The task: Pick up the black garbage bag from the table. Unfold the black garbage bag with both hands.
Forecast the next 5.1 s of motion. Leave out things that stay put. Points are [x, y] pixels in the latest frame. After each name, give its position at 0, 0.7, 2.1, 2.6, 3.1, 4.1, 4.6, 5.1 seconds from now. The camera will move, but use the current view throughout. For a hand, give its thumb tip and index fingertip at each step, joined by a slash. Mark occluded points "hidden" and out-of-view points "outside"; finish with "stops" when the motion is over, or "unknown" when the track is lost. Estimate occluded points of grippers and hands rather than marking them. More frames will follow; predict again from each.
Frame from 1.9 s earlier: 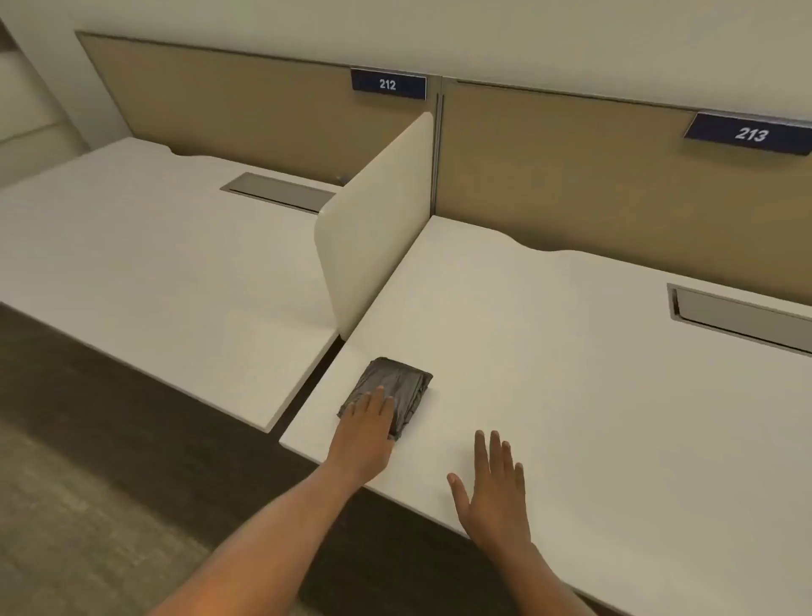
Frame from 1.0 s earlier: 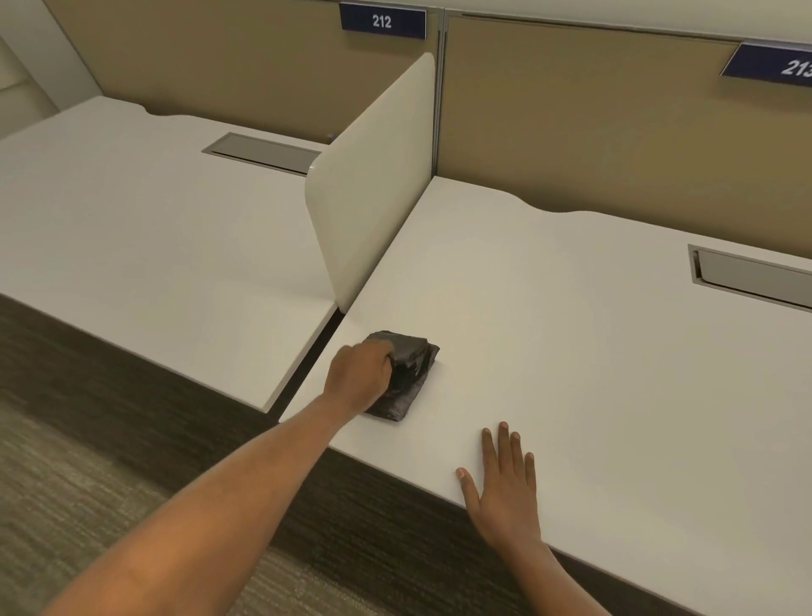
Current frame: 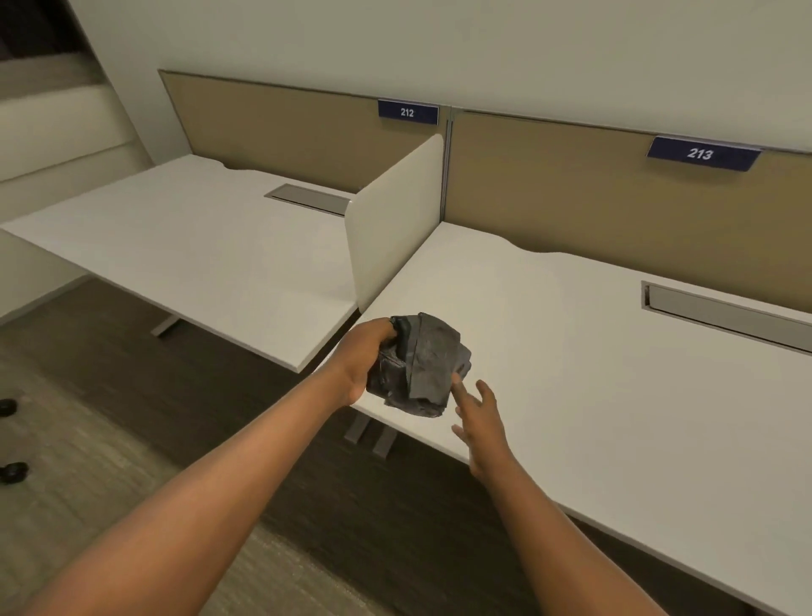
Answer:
black garbage bag: [419, 363] [392, 587] outside hidden hidden hidden hidden hidden
left hand: [395, 330]/[413, 341] [290, 527]/[274, 532] outside unknown
right hand: [450, 373]/[474, 377] outside/[475, 594] unknown

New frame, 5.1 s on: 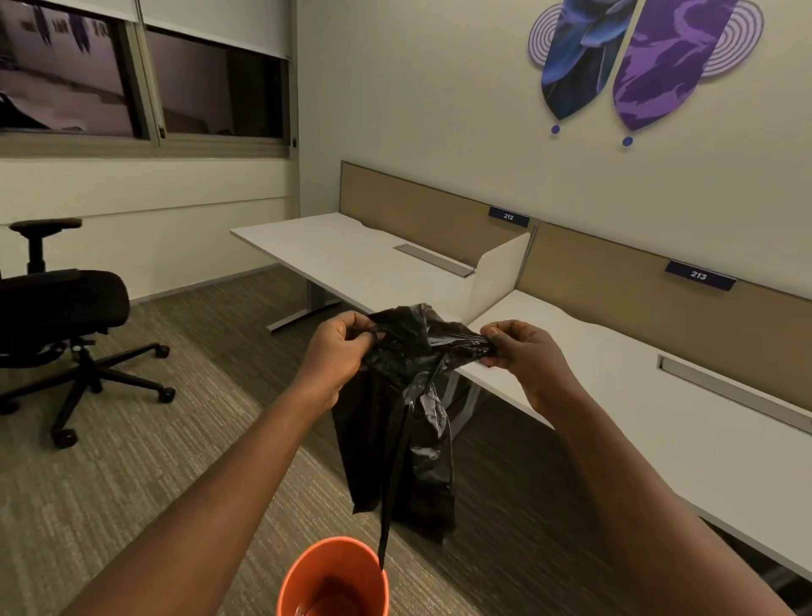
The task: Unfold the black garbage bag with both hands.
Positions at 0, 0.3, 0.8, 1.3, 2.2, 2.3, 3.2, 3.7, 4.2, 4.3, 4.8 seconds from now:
black garbage bag: [402, 413] [396, 409] [416, 410] [391, 465] [397, 485] [401, 484] [390, 434] [376, 429] [344, 440] [341, 450] [350, 401]
left hand: [379, 333]/[380, 332] [425, 295]/[415, 290] [342, 401]/[348, 408] [403, 352]/[406, 362] [381, 358]/[385, 365] [363, 351]/[367, 359] [290, 359]/[291, 353] [363, 340]/[374, 338] [345, 335]/[353, 348] [355, 332]/[365, 345] [277, 294]/[283, 296]
right hand: [491, 333]/[482, 339] [419, 332]/[427, 307] [530, 345]/[526, 344] [360, 396]/[386, 378] [402, 371]/[405, 367] [409, 366]/[413, 363] [435, 349]/[437, 354] [394, 360]/[404, 341] [381, 358]/[408, 369] [346, 399]/[384, 378] [452, 342]/[448, 347]

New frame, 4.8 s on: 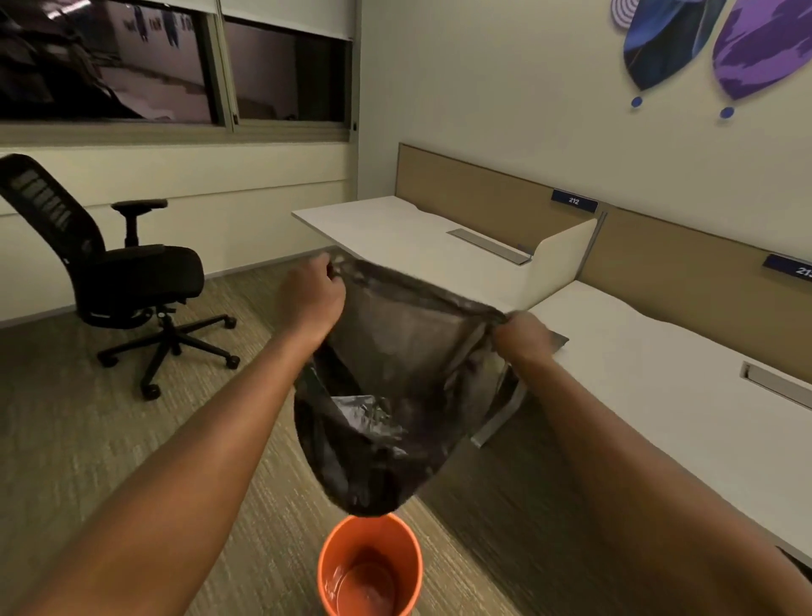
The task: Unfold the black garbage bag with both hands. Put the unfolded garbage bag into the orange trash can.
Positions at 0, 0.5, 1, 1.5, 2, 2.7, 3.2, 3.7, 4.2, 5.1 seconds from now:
black garbage bag: [391, 381] [400, 427] [424, 322] [423, 464] [397, 490] [384, 540] [387, 556] [374, 565] [366, 544] [366, 550]
left hand: [325, 272]/[332, 274] [348, 362]/[352, 366] [374, 416]/[372, 399] [331, 407]/[335, 406] [323, 446]/[326, 439] [326, 513]/[327, 519] [324, 557]/[326, 553] [320, 541]/[322, 553] [324, 527]/[322, 540] [316, 560]/[320, 588]
right hand: [499, 330]/[495, 335] [501, 361]/[481, 364] [486, 426]/[478, 422] [501, 399]/[488, 401] [461, 435]/[459, 437] [438, 498]/[436, 501] [429, 506]/[427, 508] [412, 516]/[411, 519] [399, 493]/[405, 510] [411, 534]/[416, 547]

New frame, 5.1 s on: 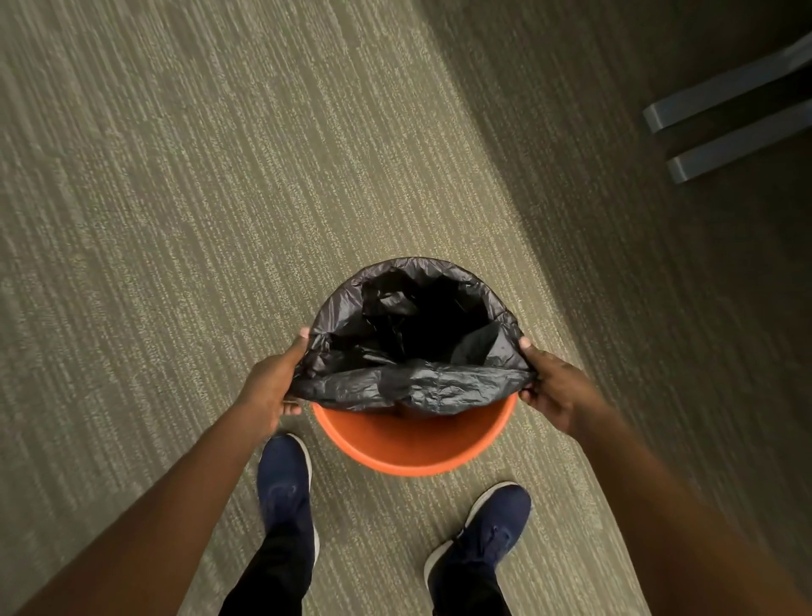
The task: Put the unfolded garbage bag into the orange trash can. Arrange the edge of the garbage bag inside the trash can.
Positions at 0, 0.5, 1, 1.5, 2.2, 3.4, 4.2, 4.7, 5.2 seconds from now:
black garbage bag: [415, 337] [414, 354] [413, 360] [413, 357] [404, 357] [406, 352] [406, 352] [414, 354] [406, 357]
orange trash can: [412, 438] [412, 438] [412, 438] [412, 438] [412, 438] [407, 361] [404, 360] [409, 362] [401, 360]
left hand: [308, 328]/[318, 363] [314, 422]/[312, 415] [350, 465]/[353, 458] [351, 452]/[360, 450] [432, 468]/[438, 478] [409, 462]/[410, 455] [294, 370]/[326, 369] [306, 345]/[315, 346] [299, 343]/[308, 337]
right hand: [517, 345]/[516, 360] [518, 417]/[521, 418] [481, 453]/[477, 449] [520, 416]/[517, 430] [486, 422]/[480, 418] [488, 411]/[478, 409] [509, 379]/[488, 381] [431, 416]/[445, 388] [361, 297]/[374, 303]

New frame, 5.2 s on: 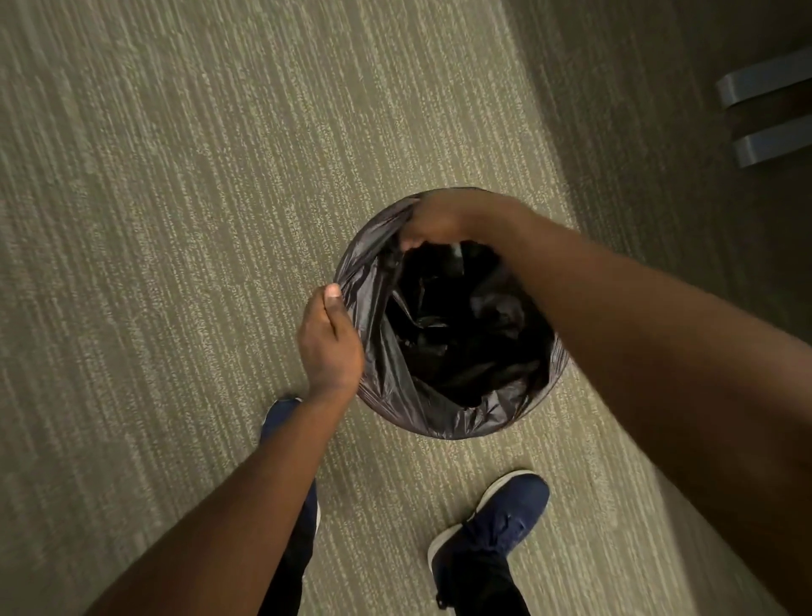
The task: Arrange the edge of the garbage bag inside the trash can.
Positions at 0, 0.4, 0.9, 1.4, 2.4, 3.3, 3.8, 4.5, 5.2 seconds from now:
black garbage bag: [449, 318] [450, 314] [455, 314] [457, 303] [498, 230] outside outside outside outside
orange trash can: [449, 318] [450, 316] [455, 317] [456, 305] [494, 237] outside outside outside outside
left hand: [331, 288]/[338, 285] [320, 291]/[331, 290] [321, 306]/[344, 309] [404, 414]/[395, 404] [448, 417]/[438, 368] outside outside outside outside
right hand: [405, 243]/[416, 253] [536, 291]/[557, 263] [607, 300]/[551, 317] [531, 361]/[524, 370] [741, 221]/[681, 282] outside outside outside outside

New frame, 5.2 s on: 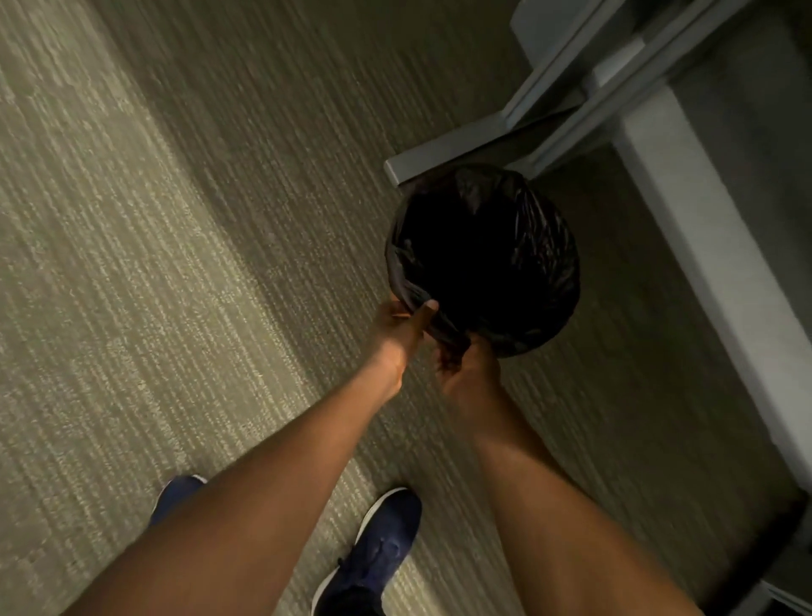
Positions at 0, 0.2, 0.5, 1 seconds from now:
black garbage bag: [483, 259] [498, 252] [510, 239] [536, 241]
orange trash can: [480, 267] [481, 270] [488, 259] [508, 262]
left hand: [431, 305]/[419, 311] [429, 328]/[415, 324] [392, 383]/[391, 372] [379, 408]/[375, 404]
right hand: [460, 332]/[451, 330] [476, 321]/[467, 321] [490, 302]/[478, 304] [511, 298]/[492, 296]

